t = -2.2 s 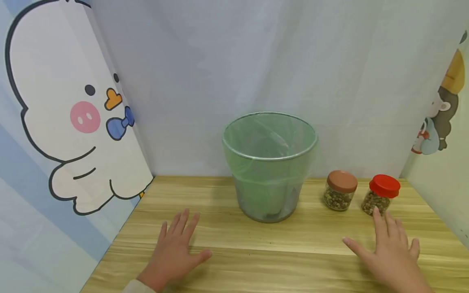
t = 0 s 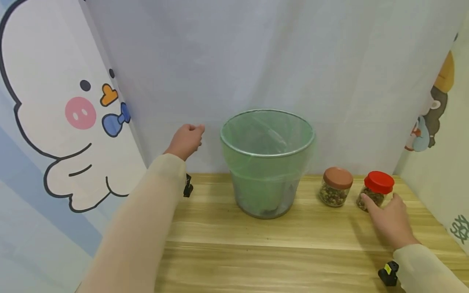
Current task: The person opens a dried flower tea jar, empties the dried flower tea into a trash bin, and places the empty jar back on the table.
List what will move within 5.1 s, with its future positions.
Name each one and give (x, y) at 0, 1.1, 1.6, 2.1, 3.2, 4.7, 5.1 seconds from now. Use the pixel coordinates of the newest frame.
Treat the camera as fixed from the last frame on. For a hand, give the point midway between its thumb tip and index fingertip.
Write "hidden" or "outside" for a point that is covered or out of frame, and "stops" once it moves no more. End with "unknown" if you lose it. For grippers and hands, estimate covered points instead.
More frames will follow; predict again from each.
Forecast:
clear jar of dried flower tea: (372, 196) (372, 197) (372, 197) (374, 199) (366, 199) (332, 201) (315, 210)
red jar lid: (379, 181) (379, 181) (379, 182) (380, 182) (377, 181) (342, 179) (322, 187)
left hand: (200, 128) (222, 131) unknown
right hand: (371, 191) (356, 186) (355, 184) (354, 184) (351, 181) (318, 185) (298, 196)

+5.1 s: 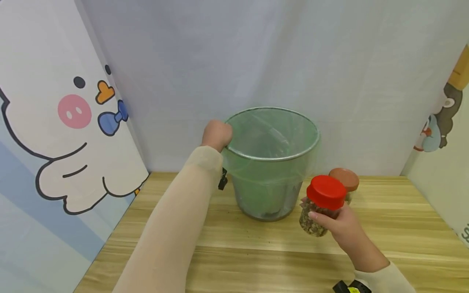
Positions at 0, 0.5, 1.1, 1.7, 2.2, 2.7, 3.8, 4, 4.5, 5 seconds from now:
clear jar of dried flower tea: (319, 215) (303, 223) (290, 223) (287, 231) (286, 232) (285, 232) (292, 228) (291, 228) (289, 228) (286, 229)
red jar lid: (327, 191) (308, 199) (295, 201) (290, 207) (288, 208) (286, 209) (287, 212) (285, 214) (280, 216) (274, 222)
left hand: (223, 132) (223, 132) (223, 132) (223, 132) (222, 131) (223, 126) (230, 151) (235, 159) (245, 177) (252, 195)
right hand: (301, 199) (287, 209) (274, 211) (271, 218) stops

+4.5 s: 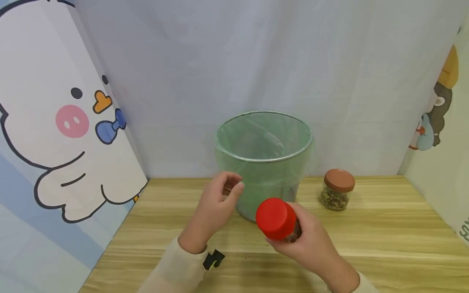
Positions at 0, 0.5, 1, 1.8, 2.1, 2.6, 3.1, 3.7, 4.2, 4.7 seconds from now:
clear jar of dried flower tea: (284, 230) (282, 231) (277, 239) (276, 250) (275, 250) (273, 247) (278, 256) (273, 247) stops
red jar lid: (276, 218) (270, 224) (261, 234) (262, 246) (261, 246) (259, 241) (262, 252) (255, 241) (251, 237) (259, 238)
left hand: (241, 180) (247, 198) (255, 212) (267, 232) (265, 232) (264, 225) (272, 238) (263, 227) (258, 224) (266, 224)
right hand: (266, 219) (268, 221) (262, 230) (256, 243) (255, 243) (253, 238) (258, 250) (253, 242) stops

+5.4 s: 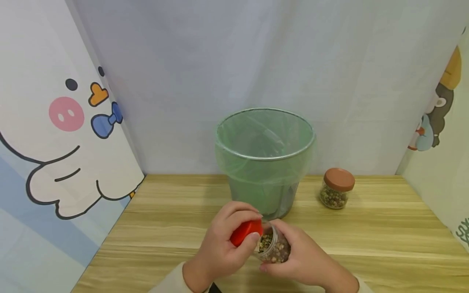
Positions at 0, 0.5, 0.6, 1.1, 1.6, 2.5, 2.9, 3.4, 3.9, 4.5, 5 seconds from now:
red jar lid: (245, 233) (237, 227) (235, 225) (232, 220) (227, 211) (212, 197) (210, 188) (210, 182) (212, 186) (212, 193) (212, 195)
left hand: (255, 220) (246, 216) (244, 215) (240, 212) (235, 205) (218, 193) (215, 184) (215, 180) (216, 183) stops

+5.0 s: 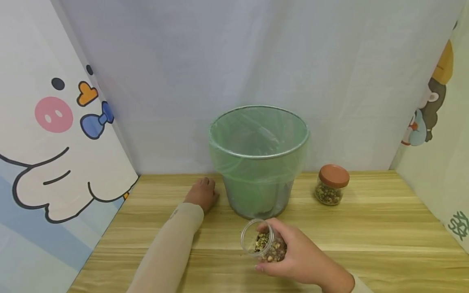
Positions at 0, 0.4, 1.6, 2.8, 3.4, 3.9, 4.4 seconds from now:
left hand: (213, 185) (213, 187) (211, 182) (202, 139) (208, 117) (215, 123) unknown

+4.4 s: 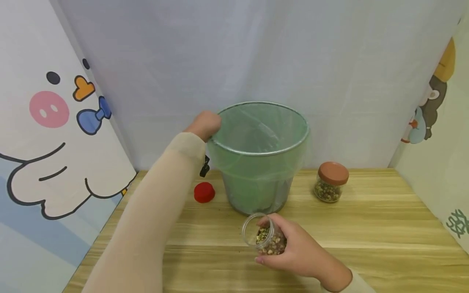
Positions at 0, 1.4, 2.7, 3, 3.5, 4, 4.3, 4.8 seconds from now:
clear jar of dried flower tea: (265, 235) (272, 228) (300, 210) (307, 205) (318, 182) (331, 145) (326, 119) (320, 93)
right hand: (253, 235) (258, 228) (283, 202) (288, 196) (299, 174) (309, 142) (307, 118) (304, 92)

